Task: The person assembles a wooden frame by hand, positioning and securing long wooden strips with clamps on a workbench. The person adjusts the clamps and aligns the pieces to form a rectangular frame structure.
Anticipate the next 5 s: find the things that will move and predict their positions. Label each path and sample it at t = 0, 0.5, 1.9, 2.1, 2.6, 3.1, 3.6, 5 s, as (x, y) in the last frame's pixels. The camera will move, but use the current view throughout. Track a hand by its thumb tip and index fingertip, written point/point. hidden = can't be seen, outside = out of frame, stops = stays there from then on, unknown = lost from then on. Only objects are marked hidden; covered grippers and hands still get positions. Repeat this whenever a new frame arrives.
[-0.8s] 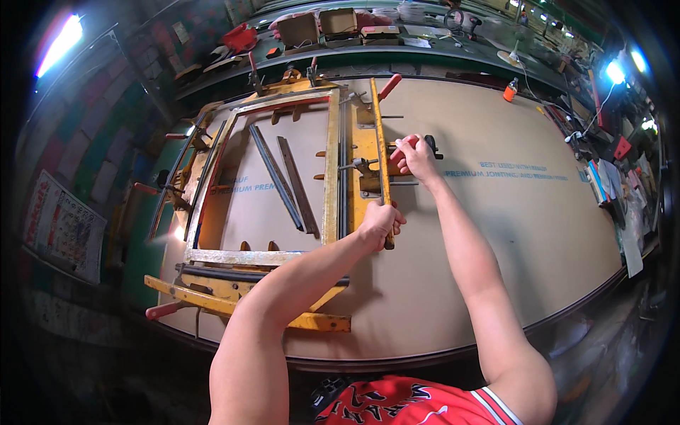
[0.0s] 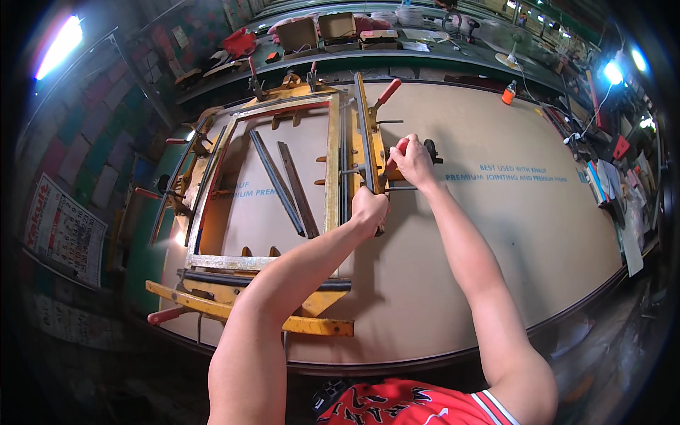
yellow clamp bar with black strip: (175, 176) (175, 176) (175, 176) (175, 176) (175, 176) (175, 176) (175, 176) (153, 181)
left hand: (382, 205)/(383, 207) (397, 202)/(384, 200) (394, 198)/(367, 178) (385, 206)/(363, 180) (300, 275)/(289, 237) (144, 274)/(141, 258) (130, 292)/(131, 285) (162, 191)/(160, 188)
right hand: (394, 147)/(403, 146) (416, 113)/(413, 118) (406, 109)/(409, 101) (406, 96)/(410, 90) (316, 102)/(337, 108) (196, 207)/(203, 201) (187, 271)/(197, 246) (155, 230)/(159, 230)

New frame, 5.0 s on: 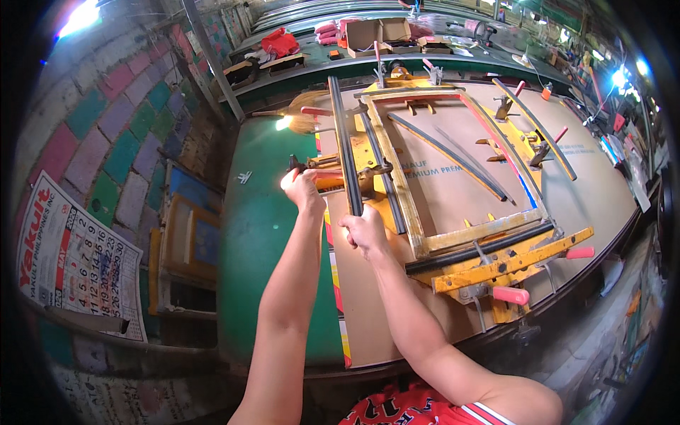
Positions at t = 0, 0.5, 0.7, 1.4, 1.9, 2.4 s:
yellow clamp bar with black strip: (344, 147) (391, 135) (395, 136) (360, 140) (355, 148) (355, 148)
red-handled clamp lever: (324, 175) (332, 170) (331, 167) (341, 152) stops
left hand: (325, 169)/(319, 166) (339, 165)/(331, 167) (339, 162)/(331, 162) (354, 156)/(346, 149) (335, 238)/(326, 211) (217, 326)/(202, 297)
right hand: (351, 218)/(359, 217) (376, 205)/(383, 198) (383, 206)/(388, 200) (358, 192)/(365, 195) (367, 191)/(383, 175) (245, 280)/(246, 250)

